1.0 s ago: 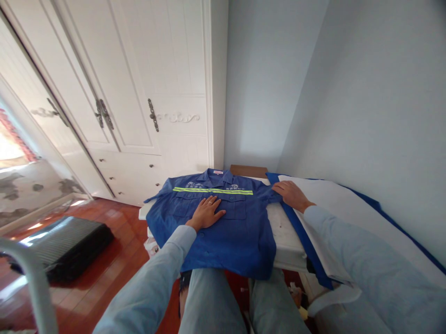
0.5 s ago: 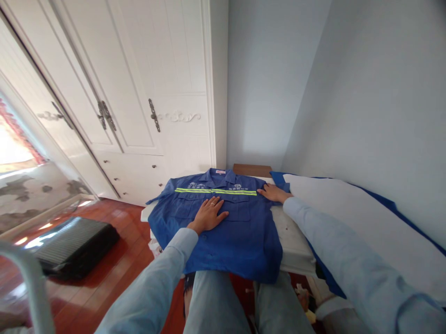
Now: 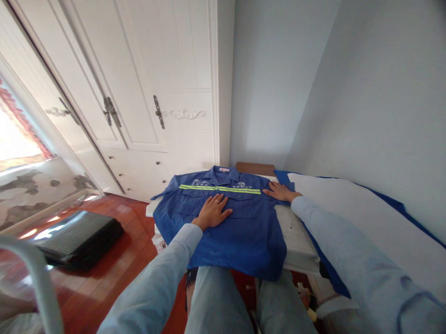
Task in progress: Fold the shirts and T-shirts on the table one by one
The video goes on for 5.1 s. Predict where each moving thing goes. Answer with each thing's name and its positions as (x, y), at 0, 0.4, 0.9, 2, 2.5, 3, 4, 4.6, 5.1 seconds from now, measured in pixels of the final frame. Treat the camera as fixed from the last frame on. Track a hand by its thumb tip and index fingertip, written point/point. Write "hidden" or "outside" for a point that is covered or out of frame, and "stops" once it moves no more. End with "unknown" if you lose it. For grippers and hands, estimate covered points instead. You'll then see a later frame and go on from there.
left hand: (232, 210)/(227, 199) (217, 209)/(215, 200) (177, 199)/(174, 192) (187, 187)/(181, 183) unknown
right hand: (262, 190)/(267, 183) (264, 191)/(268, 184) (260, 188)/(260, 181) (239, 209)/(233, 199) (238, 209)/(233, 198) (237, 208)/(233, 198) (283, 181)/(288, 180) (289, 184)/(292, 188) (299, 198)/(301, 197)

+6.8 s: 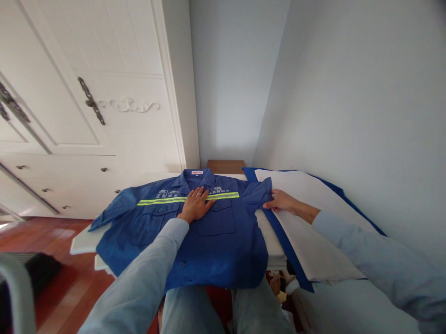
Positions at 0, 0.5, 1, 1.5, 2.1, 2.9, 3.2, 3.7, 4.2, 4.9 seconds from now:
left hand: (214, 200)/(208, 190) (214, 201)/(208, 191) (214, 201)/(208, 191) (214, 201)/(208, 191) (214, 201)/(208, 191) (215, 201)/(209, 192) (216, 202)/(209, 192) (203, 208)/(202, 198) (150, 255)/(152, 230) (161, 228)/(162, 211)
right hand: (262, 208)/(264, 199) (265, 210)/(264, 199) (257, 180)/(260, 180) (268, 185)/(268, 183) (236, 193)/(236, 188) (210, 195)/(211, 183) (210, 193)/(211, 185) (210, 193)/(211, 185) (211, 194)/(211, 185) (185, 251)/(178, 232)

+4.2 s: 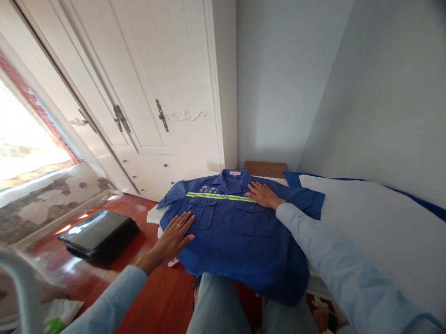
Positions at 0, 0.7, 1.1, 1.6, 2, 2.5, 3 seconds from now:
left hand: (194, 236)/(195, 217) (202, 217)/(203, 203) (196, 216)/(194, 203) (192, 216)/(191, 205) stops
right hand: (246, 194)/(248, 185) (220, 241)/(215, 223) (251, 255)/(244, 230) (279, 259)/(287, 232) (293, 263)/(289, 240) (303, 268)/(289, 240) (303, 267)/(290, 239)

